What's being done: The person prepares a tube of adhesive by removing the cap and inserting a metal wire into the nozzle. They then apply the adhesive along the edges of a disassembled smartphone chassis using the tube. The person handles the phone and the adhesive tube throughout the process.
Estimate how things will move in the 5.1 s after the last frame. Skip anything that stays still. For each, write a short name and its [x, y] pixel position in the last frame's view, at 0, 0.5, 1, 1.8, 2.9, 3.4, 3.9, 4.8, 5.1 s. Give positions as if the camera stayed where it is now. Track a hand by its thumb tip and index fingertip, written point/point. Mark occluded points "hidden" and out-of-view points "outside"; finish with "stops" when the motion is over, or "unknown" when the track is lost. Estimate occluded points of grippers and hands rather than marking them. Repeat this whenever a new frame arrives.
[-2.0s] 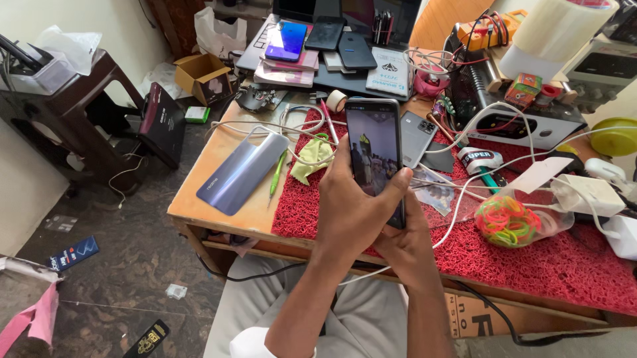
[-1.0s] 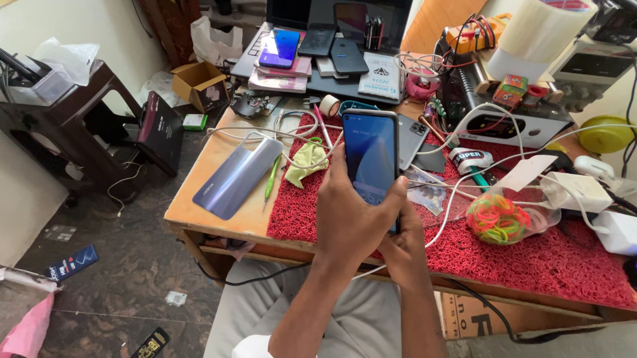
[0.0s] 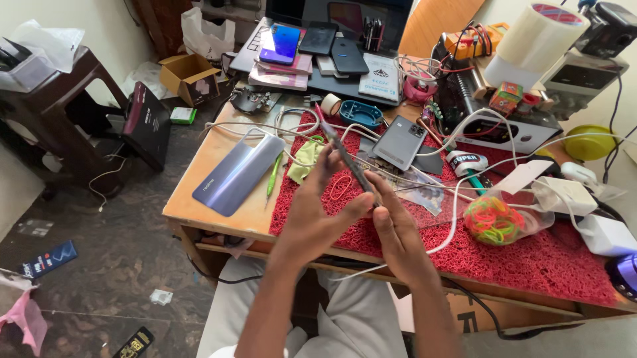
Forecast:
smartphone with its back removed: [348, 164] [337, 217] [338, 220] [342, 218] [347, 213] [349, 216] [354, 215] [342, 209] [345, 212]
left hand: [370, 200]/[336, 146] [324, 244]/[302, 161] [319, 249]/[306, 166] [323, 244]/[307, 166] [324, 240]/[307, 166] [326, 241]/[314, 168] [332, 241]/[321, 174] [320, 234]/[312, 173] [323, 237]/[317, 177]
right hand: [379, 210]/[371, 177] [359, 248]/[355, 202] [353, 249]/[362, 196] [357, 248]/[368, 197] [376, 276]/[370, 269] [371, 249]/[364, 245] [374, 247]/[367, 243] [373, 256]/[366, 255] [373, 301]/[367, 291]

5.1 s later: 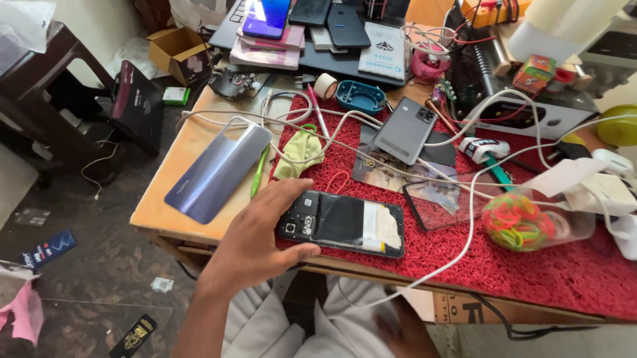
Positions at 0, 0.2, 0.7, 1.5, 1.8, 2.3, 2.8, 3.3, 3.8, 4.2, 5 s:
smartphone with its back removed: [340, 223] [344, 217] [344, 219] [332, 216] [331, 233] [316, 242] [322, 254] [324, 241] [326, 239] [323, 234] hidden
black Realme phone back cover: [405, 130] [405, 130] [405, 130] [405, 130] [399, 126] [438, 165] [349, 216] [340, 224] [340, 224] [337, 220] [327, 221]
left hand: [315, 253]/[306, 182] [314, 249]/[310, 185] [322, 236]/[309, 188] [320, 249]/[315, 194] [324, 255]/[318, 203] [303, 259]/[277, 171] [300, 254]/[287, 177] [296, 253]/[287, 177] [298, 251]/[300, 200] [297, 243]/[297, 223] [296, 242]/[284, 229]
right hand: [375, 305]/[370, 292] [371, 342]/[364, 299] [382, 254]/[401, 222] [376, 171]/[387, 141] [366, 158]/[372, 134] [480, 178]/[486, 160] [400, 213]/[396, 192] [362, 266]/[368, 212] [362, 265]/[359, 221] [358, 255]/[354, 223] [336, 255]/[329, 224]

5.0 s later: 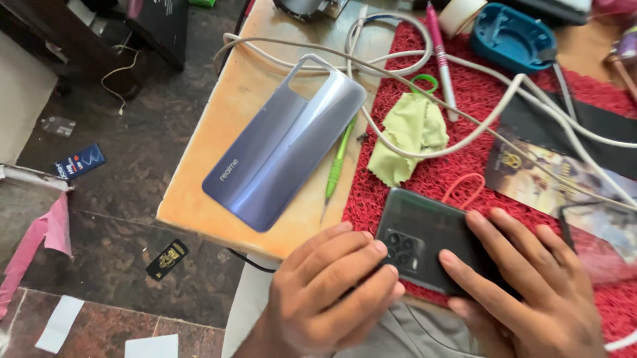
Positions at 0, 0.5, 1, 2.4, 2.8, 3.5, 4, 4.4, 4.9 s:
black Realme phone back cover: [443, 247] [446, 240] [478, 251] [482, 254] [520, 287] [517, 168] stops
left hand: [402, 288]/[391, 273] [407, 287]/[414, 258] [422, 288]/[425, 264] [462, 311]/[442, 250] [474, 347]/[453, 249] [424, 289]/[418, 211] [448, 308]/[445, 224] [470, 333]/[448, 240] [407, 346]/[395, 219]
right hand: [449, 299]/[448, 254] [453, 295]/[444, 254] [560, 316]/[546, 271] [512, 305]/[523, 251] outside/[628, 304] outside outside outside outside

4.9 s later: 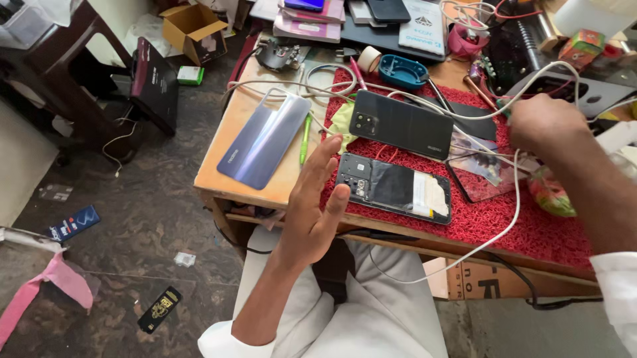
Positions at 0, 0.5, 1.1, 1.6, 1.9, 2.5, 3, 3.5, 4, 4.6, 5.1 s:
white adhesive tube: [565, 142] [593, 154] [469, 234] [464, 259] [423, 260] [387, 237] [359, 228] [371, 236] [405, 294] [423, 315] [430, 324]
metal tweezers: [440, 96] [440, 96] [440, 96] [440, 96] [440, 96] [440, 96] [436, 82] [550, 33] [509, 324] [504, 341] [493, 337]
left hand: [344, 188]/[336, 140] [344, 184]/[338, 145] [463, 261]/[447, 220] [446, 270]/[446, 244] [413, 262]/[419, 235] [374, 251]/[388, 228] [352, 234]/[366, 218] [372, 244]/[373, 213] [415, 317]/[428, 270] [429, 338]/[445, 282] [433, 340]/[450, 295]
right hand: [526, 136]/[524, 124] [580, 167]/[617, 127] [481, 263]/[494, 216] [465, 283]/[473, 239] [415, 285]/[437, 248] [388, 261]/[389, 236] [445, 93]/[443, 84] [529, 75]/[532, 66] [476, 319]/[482, 304] [480, 334]/[492, 321] [480, 349]/[496, 335]

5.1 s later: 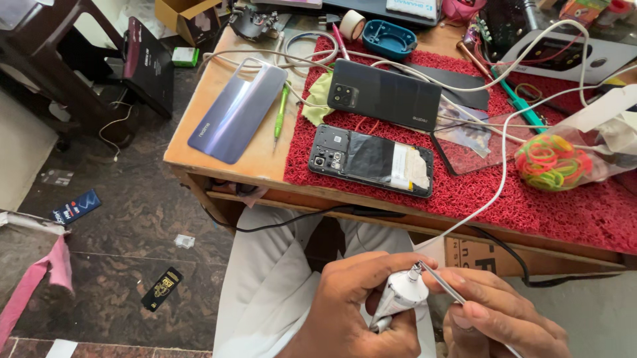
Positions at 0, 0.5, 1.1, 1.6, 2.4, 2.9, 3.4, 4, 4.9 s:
white adhesive tube: [403, 294] [409, 305] [404, 306] [410, 305] [411, 288] [441, 340] [423, 318] [419, 314] [407, 304]
metal tweezers: [470, 306] [510, 318] [483, 336] [481, 328] [467, 318] [518, 324] [500, 344] [494, 345] [507, 337]
left hand: [406, 311]/[424, 264] [407, 329]/[437, 273] [403, 337]/[430, 275] [396, 329]/[443, 290] [399, 309]/[427, 263] [444, 355]/[458, 311] [416, 336]/[447, 300] [406, 336]/[438, 297] [392, 321]/[413, 295]
right hand: [457, 319]/[471, 303] [496, 319]/[510, 303] outside/[501, 337] [480, 356]/[501, 338] outside/[485, 349] [528, 351]/[502, 299] outside/[524, 340] outside/[502, 340] [497, 352]/[486, 328]

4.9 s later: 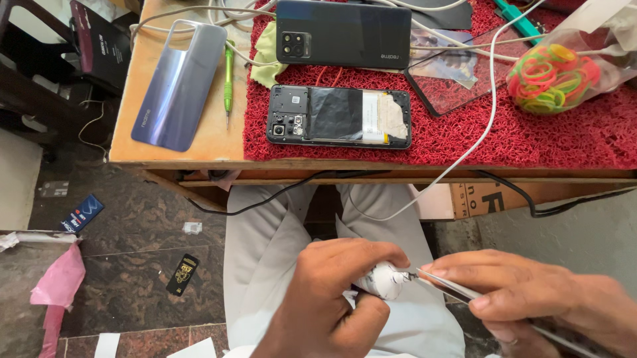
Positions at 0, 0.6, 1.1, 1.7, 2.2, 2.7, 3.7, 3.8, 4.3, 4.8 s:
metal tweezers: [493, 308] [441, 299] [431, 298] [444, 296] [457, 298] [507, 296] [510, 294] [517, 305] [507, 305] [507, 309]
left hand: [368, 303]/[388, 269] [374, 292]/[416, 256] [377, 297]/[423, 257] [379, 297]/[423, 250] [377, 296]/[422, 247] [376, 297]/[423, 248] [373, 299]/[409, 269] stops
right hand: [492, 314]/[474, 294] [454, 331]/[455, 311] [431, 317]/[429, 292] [448, 325]/[459, 295] [458, 317]/[450, 280] [495, 281]/[469, 266] [486, 286]/[468, 261] [483, 295]/[470, 275] [473, 300]/[464, 281] [474, 307]/[466, 281]

